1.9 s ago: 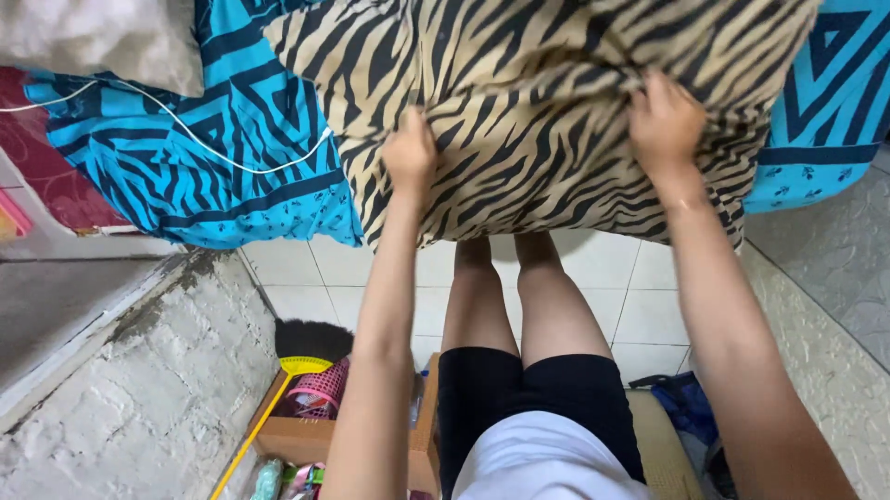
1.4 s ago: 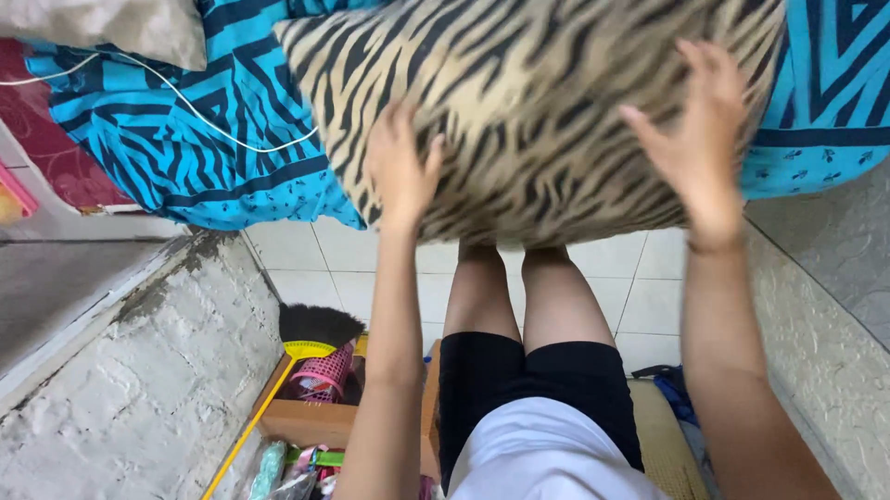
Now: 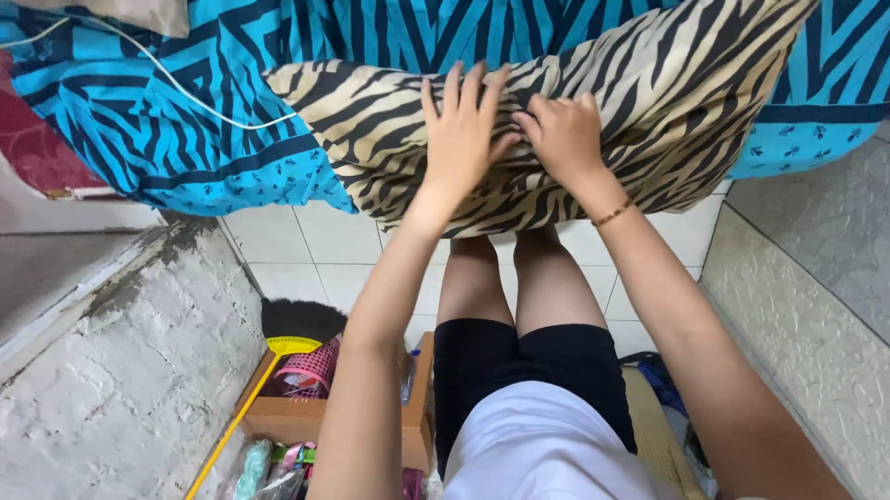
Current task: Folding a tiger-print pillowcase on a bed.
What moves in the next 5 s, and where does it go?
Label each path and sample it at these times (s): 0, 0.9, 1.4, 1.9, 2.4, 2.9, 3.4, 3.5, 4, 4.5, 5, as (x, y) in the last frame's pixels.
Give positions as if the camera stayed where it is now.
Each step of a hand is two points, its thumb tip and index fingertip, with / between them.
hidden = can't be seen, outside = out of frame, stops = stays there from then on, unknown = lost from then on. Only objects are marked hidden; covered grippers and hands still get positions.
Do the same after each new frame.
tiger-print pillow: (535, 139) (568, 163) (578, 158) (627, 167) outside (721, 80) (744, 59) (752, 87) (613, 115) (576, 37) (596, 13)
left hand: (513, 138)/(506, 85) (461, 173)/(439, 109) (414, 160)/(400, 108) (415, 134)/(391, 106) outside outside (366, 109)/(305, 89) (388, 158)/(328, 137) outside (480, 115)/(477, 81) (564, 73)/(571, 31)
right hand: (514, 116)/(537, 120) (680, 116)/(714, 80) (734, 123)/(776, 95) (863, 66)/outside outside outside outside outside outside (628, 242)/(624, 240) (559, 315)/(563, 312)

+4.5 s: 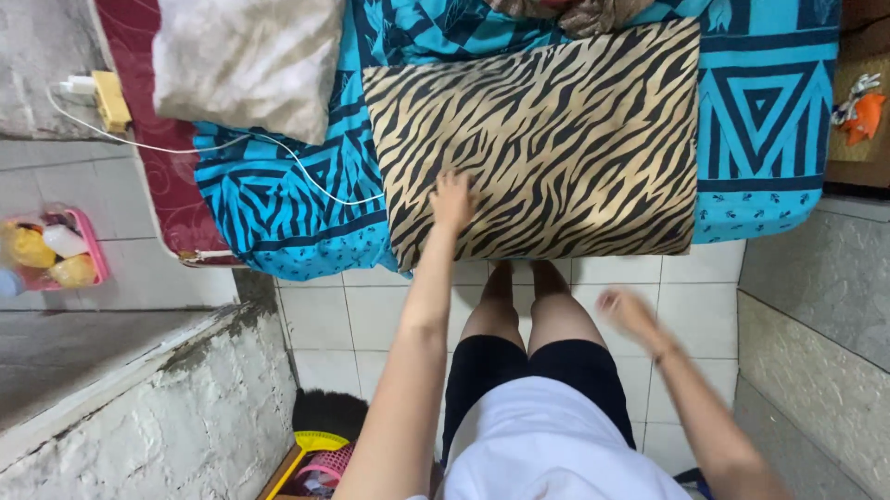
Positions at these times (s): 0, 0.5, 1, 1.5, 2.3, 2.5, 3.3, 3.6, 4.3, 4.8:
tiger-print pillow: (540, 150) (553, 136) (542, 137) (503, 143) (487, 147) (499, 144) (472, 158) (464, 150) (444, 142) (454, 141)
left hand: (475, 201)/(472, 178) (536, 174)/(537, 147) (563, 153)/(563, 138) (575, 151)/(579, 132) (592, 147)/(601, 117) (596, 154)/(606, 123) (433, 188)/(419, 162) (422, 169)/(404, 144) (402, 167)/(383, 142) (410, 164)/(393, 139)
right hand: (604, 304)/(601, 304) (552, 376)/(556, 374) (571, 348)/(574, 356) (540, 316)/(542, 322) (611, 192)/(614, 201) (610, 232)/(635, 217) (461, 335)/(464, 333) (455, 392)/(449, 379) (476, 365)/(469, 357) (481, 338)/(482, 338)

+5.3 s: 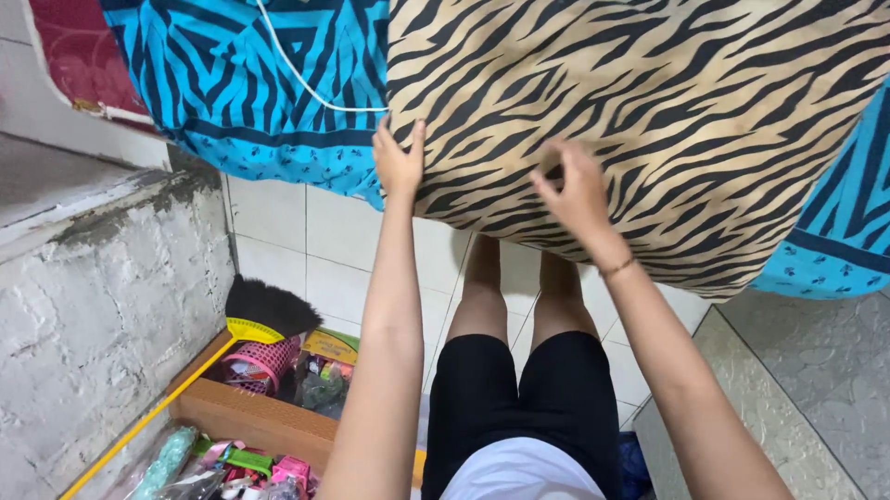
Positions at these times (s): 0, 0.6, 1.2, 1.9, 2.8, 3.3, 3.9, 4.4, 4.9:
tiger-print pillow: (619, 125) (614, 126) (595, 124) (602, 119) (741, 309) (755, 352) outside (683, 159) (671, 157)
left hand: (422, 123)/(383, 115) (437, 156)/(430, 147) (378, 164)/(379, 161) (426, 215)/(448, 213) (350, 175)/(391, 182) (383, 207)/(410, 206) (437, 53)/(483, 73) (471, 200)/(481, 198) (428, 190)/(432, 184)
right hand: (529, 179)/(540, 154) (521, 172)/(551, 133) (549, 186)/(580, 151) (688, 263)/(668, 252) outside outside outside (792, 303)/(785, 291) (753, 265)/(754, 262)

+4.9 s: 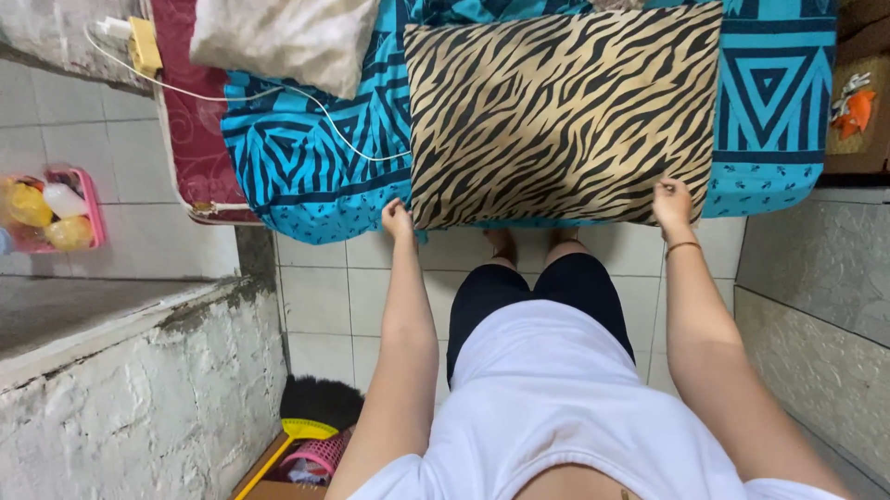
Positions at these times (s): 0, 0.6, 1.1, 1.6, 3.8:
tiger-print pillow: (560, 118) (546, 140) (533, 133) (508, 120) (482, 101)
left hand: (395, 201)/(397, 196) (421, 196)/(397, 191) (414, 199)/(397, 199) (423, 202)/(407, 205) (415, 150)/(381, 131)
right hand: (659, 181)/(661, 181) (525, 188)/(531, 167) (500, 168)/(508, 145) (399, 184)/(392, 176) unknown

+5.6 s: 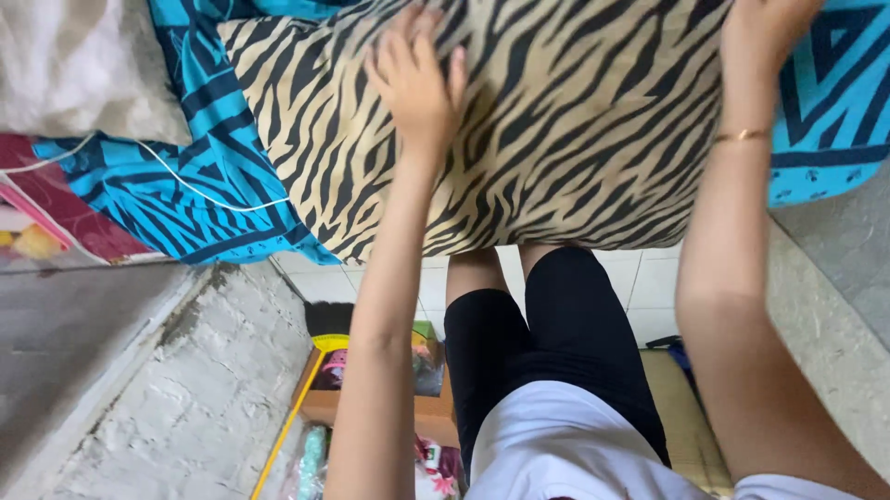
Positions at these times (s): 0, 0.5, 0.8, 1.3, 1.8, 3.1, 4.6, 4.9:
tiger-print pillow: (501, 118) (499, 151) (487, 153) (505, 189) (539, 224) (536, 195) (544, 202) (537, 194)
left hand: (459, 48)/(433, 21) (532, 124)/(521, 82) (524, 117)/(511, 81) (421, 233)/(378, 235) (447, 251)/(467, 228) (448, 243)/(464, 219) (383, 259)/(399, 236) (383, 286)/(388, 261)

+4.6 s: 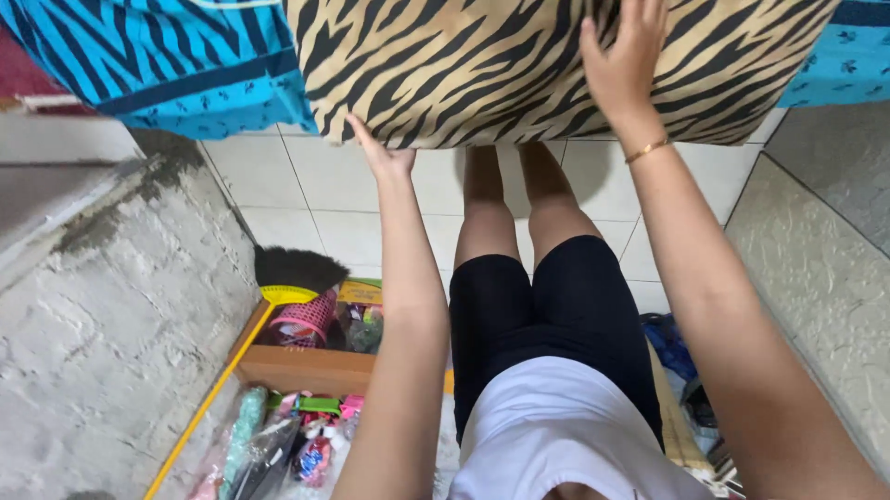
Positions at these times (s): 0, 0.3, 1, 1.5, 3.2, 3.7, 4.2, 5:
tiger-print pillow: (556, 42) (547, 40) (534, 23) (543, 17) outside outside outside outside
left hand: (348, 117)/(371, 101) (345, 147)/(355, 126) (416, 30)/outside (456, 35)/outside outside outside outside (497, 77)/outside

